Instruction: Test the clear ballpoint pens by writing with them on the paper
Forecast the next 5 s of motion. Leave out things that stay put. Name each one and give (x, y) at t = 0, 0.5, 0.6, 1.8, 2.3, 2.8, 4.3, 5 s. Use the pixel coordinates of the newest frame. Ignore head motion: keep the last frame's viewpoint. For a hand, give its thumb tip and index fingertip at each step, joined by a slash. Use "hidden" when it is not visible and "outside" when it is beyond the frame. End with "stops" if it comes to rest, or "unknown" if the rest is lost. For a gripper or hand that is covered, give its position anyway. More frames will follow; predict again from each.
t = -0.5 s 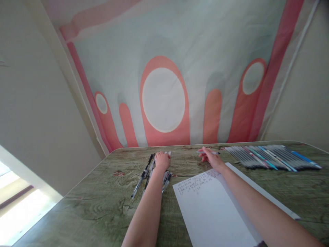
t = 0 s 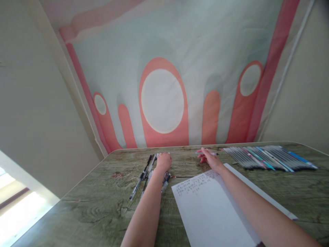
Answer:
clear ballpoint pen: (207, 153) (206, 154) (205, 155) (202, 157) (203, 157) (206, 153) (199, 155) (198, 156)
left hand: (171, 159)/(171, 160) (197, 161)/(199, 163) (196, 159)/(198, 161) (194, 158)/(195, 159) (195, 158)/(195, 159) (183, 154)/(183, 155) stops
right hand: (203, 149)/(198, 152) (201, 151)/(197, 153) (199, 153)/(196, 153) (196, 158)/(193, 156) (197, 157)/(193, 156) (202, 151)/(196, 150) (194, 153)/(191, 152) (193, 154)/(190, 153)

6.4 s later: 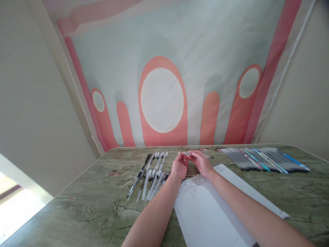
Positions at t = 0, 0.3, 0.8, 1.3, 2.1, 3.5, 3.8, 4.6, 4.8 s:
left hand: (180, 153)/(182, 155) (181, 154)/(182, 155) (182, 153)/(183, 155) (183, 154)/(184, 154) (168, 154)/(171, 152) (185, 158)/(186, 157) (186, 156)/(185, 154) (187, 161)/(186, 155) (190, 159)/(188, 155)

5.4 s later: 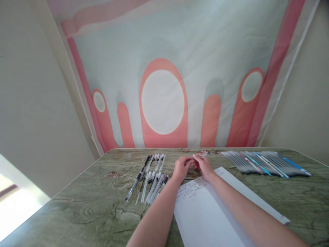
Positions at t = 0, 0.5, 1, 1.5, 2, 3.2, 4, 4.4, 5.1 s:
clear ballpoint pen: (195, 158) (196, 159) (197, 159) (195, 157) (218, 157) (225, 160) hidden hidden hidden
clear pen with black grip: (162, 186) (162, 186) (162, 186) (162, 186) (162, 186) hidden (162, 187) (164, 188) (175, 183)
white paper sheet with scribbles: (220, 212) (220, 212) (220, 212) (220, 212) (220, 212) (220, 212) (233, 215) stops
thin ink refill: hidden hidden hidden hidden hidden hidden (184, 181) (185, 179) (187, 174)
left hand: (193, 161)/(193, 160) (191, 162)/(191, 161) (192, 162)/(191, 161) (189, 160)/(189, 158) (194, 165)/(192, 161) (188, 154)/(188, 152) (162, 185)/(163, 184) (164, 187)/(164, 186) (177, 182)/(178, 180)
right hand: (194, 156)/(194, 159) (206, 152)/(202, 156) (206, 155)/(202, 157) (202, 156)/(203, 158) (225, 163)/(226, 166) (219, 170)/(216, 168) (205, 212)/(196, 196) (180, 190)/(176, 184) (185, 174)/(183, 172)

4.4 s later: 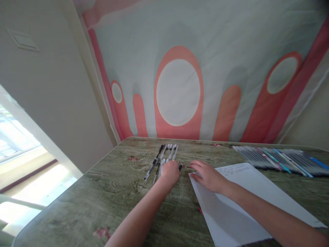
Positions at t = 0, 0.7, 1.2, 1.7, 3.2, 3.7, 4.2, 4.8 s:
clear pen with black grip: (178, 172) (188, 169) (191, 155) (191, 155) (201, 160) (201, 161) (199, 159) (209, 158)
thin ink refill: (198, 166) (200, 162) (198, 159) (199, 147) (221, 144) (220, 144) (212, 145) hidden
left hand: (177, 171)/(177, 170) (190, 168)/(190, 167) (193, 153)/(192, 153) (190, 152)/(189, 151) (204, 161)/(206, 158) (205, 162)/(206, 159) (203, 160)/(204, 156) (197, 155)/(197, 156)
right hand: (193, 175)/(189, 169) (198, 161)/(196, 160) (198, 160)/(196, 160) (206, 155)/(203, 155) (215, 148)/(214, 151) (215, 149)/(213, 151) (208, 152)/(205, 154) (208, 153)/(205, 155)

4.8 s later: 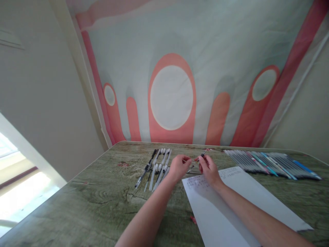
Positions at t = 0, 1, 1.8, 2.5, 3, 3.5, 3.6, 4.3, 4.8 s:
clear pen with black grip: (202, 163) (197, 167) (196, 171) (195, 168) (194, 166) stops
left hand: (191, 160)/(191, 161) (176, 170)/(174, 169) (185, 155)/(184, 157) (187, 158)/(186, 160) stops
right hand: (201, 158)/(198, 160) (199, 161)/(198, 162) (191, 169)/(190, 168) (191, 168)/(190, 167) (191, 167)/(192, 167) stops

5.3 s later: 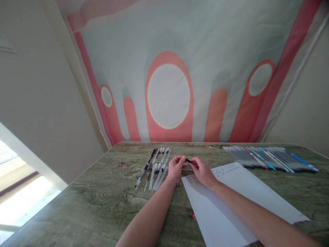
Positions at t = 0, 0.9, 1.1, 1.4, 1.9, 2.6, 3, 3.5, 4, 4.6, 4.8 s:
clear pen with black grip: (193, 163) (190, 160) (213, 146) (237, 150) (248, 163) (246, 161) stops
left hand: (185, 158)/(185, 159) (186, 158)/(190, 159) (197, 172)/(195, 165) (198, 178)/(196, 168) stops
right hand: (191, 164)/(190, 163) (193, 161)/(189, 154) (207, 145)/(204, 141) (228, 149)/(226, 150) (233, 161)/(233, 161) (233, 161)/(234, 162) stops

